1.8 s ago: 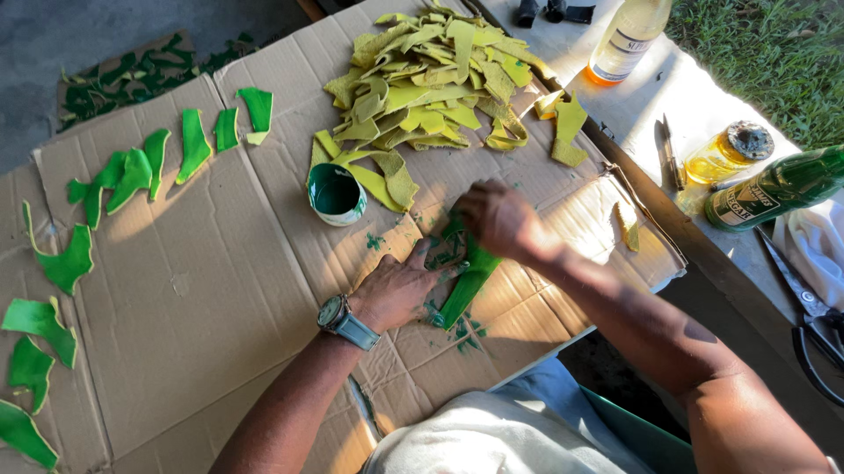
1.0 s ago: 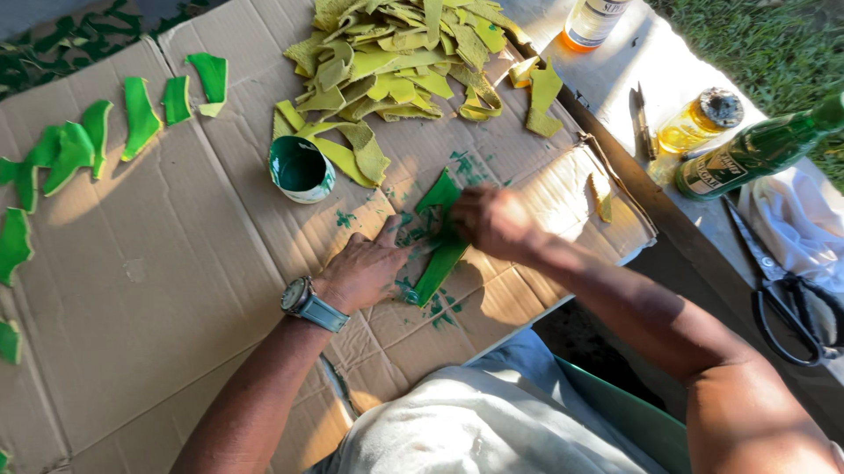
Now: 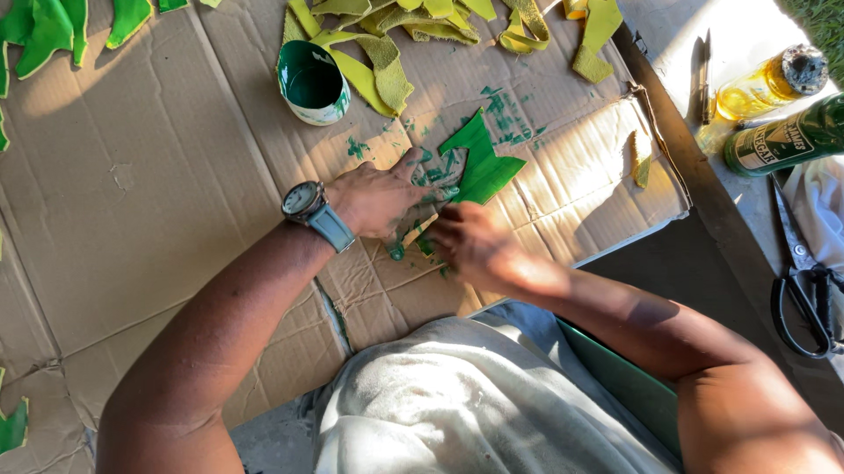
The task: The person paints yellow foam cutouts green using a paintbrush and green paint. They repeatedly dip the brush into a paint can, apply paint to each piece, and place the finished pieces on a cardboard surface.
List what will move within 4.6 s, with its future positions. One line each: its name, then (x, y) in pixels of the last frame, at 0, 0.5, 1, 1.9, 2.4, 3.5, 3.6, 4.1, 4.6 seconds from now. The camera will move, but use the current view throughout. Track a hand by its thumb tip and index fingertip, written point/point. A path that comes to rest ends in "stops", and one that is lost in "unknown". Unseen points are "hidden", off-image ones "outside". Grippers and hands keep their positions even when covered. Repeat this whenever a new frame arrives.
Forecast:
green Y-shaped foam cutout: (481, 174) (475, 175) (479, 176) (481, 163) (471, 172) (465, 158) (474, 153) (476, 186) (485, 150)
small paint-soaked green sponge: (473, 199) (444, 235) (532, 129) (530, 135) (528, 139) (464, 111) (469, 100) (481, 103) (491, 107)
left hand: (387, 240)/(424, 194) (396, 239)/(433, 187) (408, 232)/(448, 179) (394, 229)/(434, 179) (406, 223)/(439, 158) (407, 221)/(443, 179) (416, 222)/(440, 167) (444, 210)/(461, 193) (440, 208)/(463, 185)
right hand: (437, 258)/(431, 246) (450, 245)/(439, 233) (525, 142)/(521, 134) (451, 237)/(437, 220) (531, 141)/(533, 136) (474, 114)/(466, 106) (480, 102)/(478, 96) (479, 107)/(474, 100) (511, 84)/(510, 79)

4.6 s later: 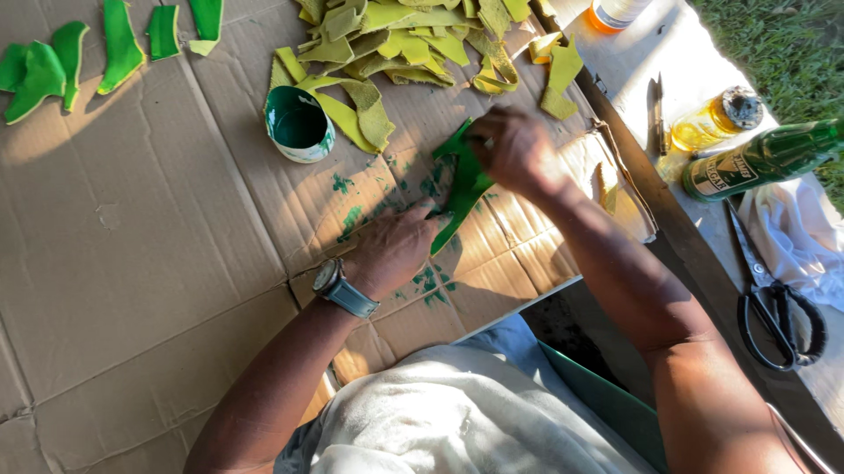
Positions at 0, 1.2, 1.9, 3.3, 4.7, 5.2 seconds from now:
green Y-shaped foam cutout: (466, 182) (461, 187) (455, 175) (445, 168) (446, 168) (452, 167)
small paint-soaked green sponge: (471, 141) (391, 320) hidden (471, 174) hidden hidden
left hand: (423, 236)/(446, 214) (414, 180)/(453, 161) (419, 273)/(406, 239) (417, 266)/(402, 235) stops
right hand: (488, 121)/(488, 116) (412, 305)/(404, 294) (451, 250)/(441, 228) (461, 200)/(458, 192) (475, 151)/(471, 151) (461, 144)/(462, 138)

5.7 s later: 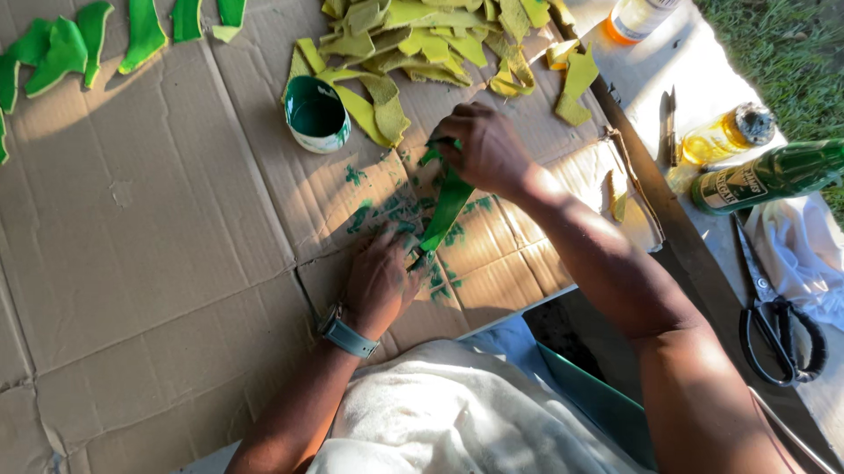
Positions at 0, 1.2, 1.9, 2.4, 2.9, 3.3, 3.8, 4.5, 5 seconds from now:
green Y-shaped foam cutout: (452, 192) (462, 168) (461, 172) (470, 189) (179, 87) (196, 88) (205, 75) stops
small paint-soaked green sponge: (439, 142) (546, 98) (490, 88) (509, 118) (488, 124) (463, 159) (495, 178) (495, 179) (502, 167)
jagged wide yellow foam cutout: hidden hidden hidden hidden hidden hidden hidden (568, 3) (501, 64)
left hand: (422, 269)/(408, 242) (415, 246)/(412, 228) (451, 234)/(430, 218) (473, 229)/(445, 193) (217, 141)/(157, 111) (217, 125)/(186, 101) (419, 91)/(423, 70) (490, 27)/(481, 4) (445, 114)/(444, 81)
right hand: (445, 145)/(448, 141) (541, 96)/(539, 91) (488, 83)/(488, 80) (511, 129)/(508, 115) (485, 131)/(484, 117) (471, 165)/(466, 154) (498, 175)/(488, 174) (505, 178)/(491, 175) (512, 161)/(501, 161)

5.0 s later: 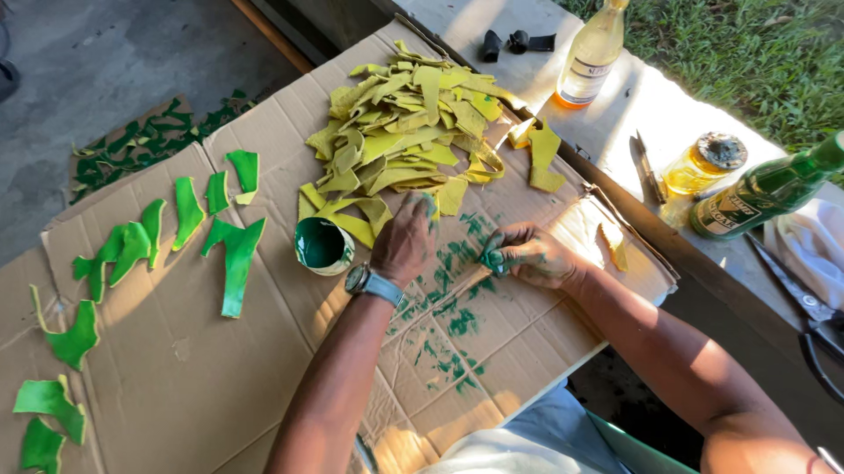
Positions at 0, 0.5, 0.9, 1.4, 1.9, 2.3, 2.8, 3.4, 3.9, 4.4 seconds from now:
small paint-soaked green sponge: (494, 259) (497, 250) (486, 249) (467, 337) (475, 308) (487, 305) (482, 297) (481, 309) (424, 276) (427, 267)
long yellow foam strip: hidden (408, 139) (408, 139) (408, 139) (408, 139) (408, 139) (408, 139) (453, 148) (378, 314) (518, 359)
jagged wide yellow foam cutout: (448, 196) (444, 218) stops
pointed yellow foam cutout: hidden (468, 280) (466, 287) (465, 270) (465, 270) (465, 270) (465, 270) (465, 270) (456, 277) (437, 238)
curved olive-yellow foam cutout: (377, 213) (377, 213) (377, 213) (377, 213) (417, 207) (402, 220) stops
left hand: (434, 224)/(428, 198) (444, 318)/(454, 288) (475, 300)/(444, 252) (426, 245)/(419, 209) (464, 236)/(459, 215) (370, 167)/(371, 158) (459, 193)/(456, 166) (410, 111)/(407, 101) (314, 281)/(310, 264) (454, 365)/(457, 339)
right hand: (501, 253)/(493, 254) (513, 234)/(505, 236) (509, 227)/(504, 233) (490, 326)/(478, 330) (495, 303)/(482, 306) (504, 297)/(493, 299) (504, 290)/(493, 295) (500, 301)/(490, 303) (444, 266)/(436, 265) (474, 241)/(465, 233)

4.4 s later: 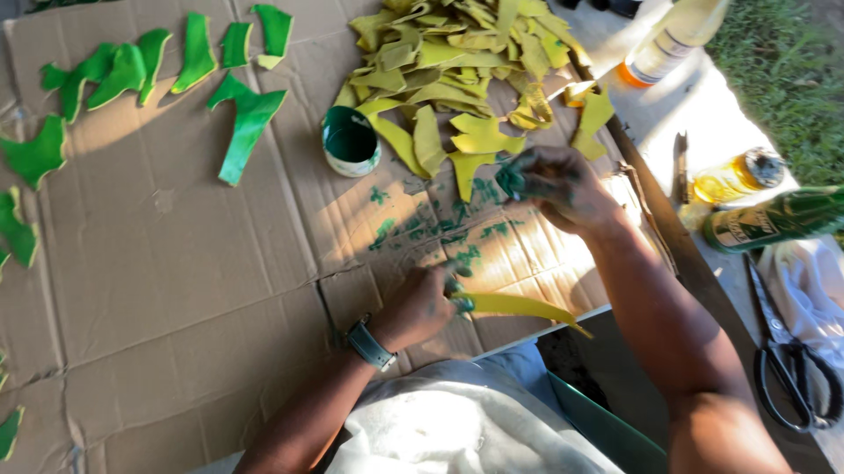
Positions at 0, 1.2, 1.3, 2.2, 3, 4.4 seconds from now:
small paint-soaked green sponge: (512, 182) (382, 244) (379, 234) (430, 218) stops
long yellow foam strip: (521, 307) (572, 382) (560, 372) (572, 208) (598, 160) (613, 134)
left hand: (458, 302)/(464, 278) (523, 364)/(537, 354) (510, 367)/(519, 355) (581, 177)/(569, 154) (582, 199)/(577, 207) (577, 180)/(573, 193)
right hand: (522, 179)/(512, 170) (390, 250)/(389, 240) (384, 240)/(379, 231) (592, 162)/(590, 133) (644, 109)/(620, 92) (578, 163)/(561, 140)

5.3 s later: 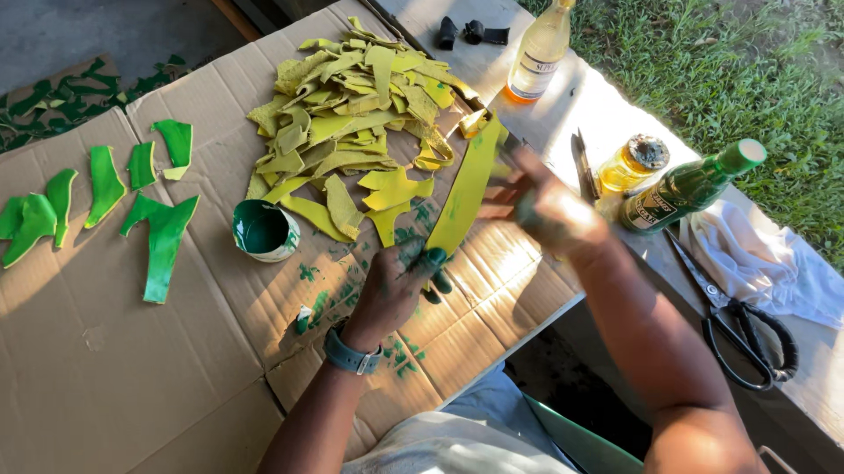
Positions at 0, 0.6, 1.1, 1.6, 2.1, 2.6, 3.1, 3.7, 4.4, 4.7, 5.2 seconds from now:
long yellow foam strip: (466, 191) (472, 197) (490, 268) (478, 207) (469, 228) (474, 226) (409, 162) (431, 157) (413, 163) (406, 225) (455, 265)
left hand: (442, 255)/(450, 261) (448, 258)/(454, 263) (428, 245)/(421, 242) (472, 234)/(460, 217) (472, 260)/(457, 272) (466, 250)/(458, 254) (427, 207)/(441, 204) (416, 175)/(431, 181) (448, 199)/(452, 183) (409, 199)/(422, 205) (372, 293)/(382, 289)
right hand: (533, 193)/(503, 143) (497, 217)/(470, 168) (468, 253)/(459, 239) (462, 192)/(458, 172) (527, 132)/(485, 174) (475, 206)/(466, 174) (458, 230)/(468, 198) (460, 223)/(456, 189) (447, 232)/(439, 217) (476, 210)/(460, 175) (468, 205)/(445, 201)

